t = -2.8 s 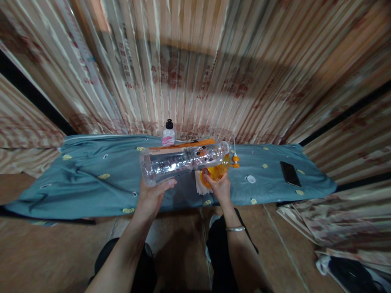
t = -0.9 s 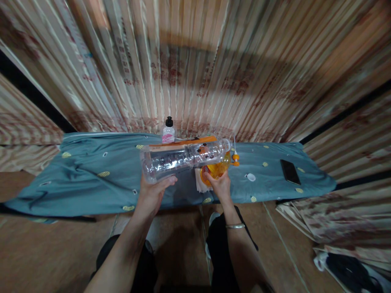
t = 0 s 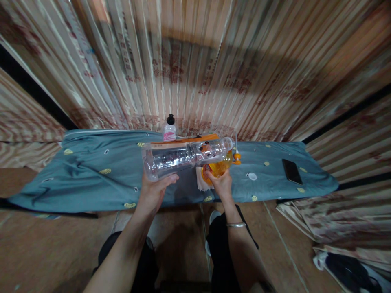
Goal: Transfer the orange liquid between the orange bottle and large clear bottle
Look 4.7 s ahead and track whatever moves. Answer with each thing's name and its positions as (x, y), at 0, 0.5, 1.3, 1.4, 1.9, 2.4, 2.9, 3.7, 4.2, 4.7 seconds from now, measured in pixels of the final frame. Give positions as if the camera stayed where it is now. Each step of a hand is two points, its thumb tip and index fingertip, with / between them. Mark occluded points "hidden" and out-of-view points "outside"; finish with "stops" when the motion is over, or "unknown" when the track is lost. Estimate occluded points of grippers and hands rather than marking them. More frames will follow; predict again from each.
left hand: (178, 175)/(163, 152) (179, 175)/(163, 153) (178, 176)/(163, 155) (178, 176)/(164, 156) (178, 175)/(165, 161) (178, 175)/(165, 157) (179, 176)/(165, 157) (179, 176)/(163, 158) (177, 176)/(163, 158) (177, 177)/(166, 170)

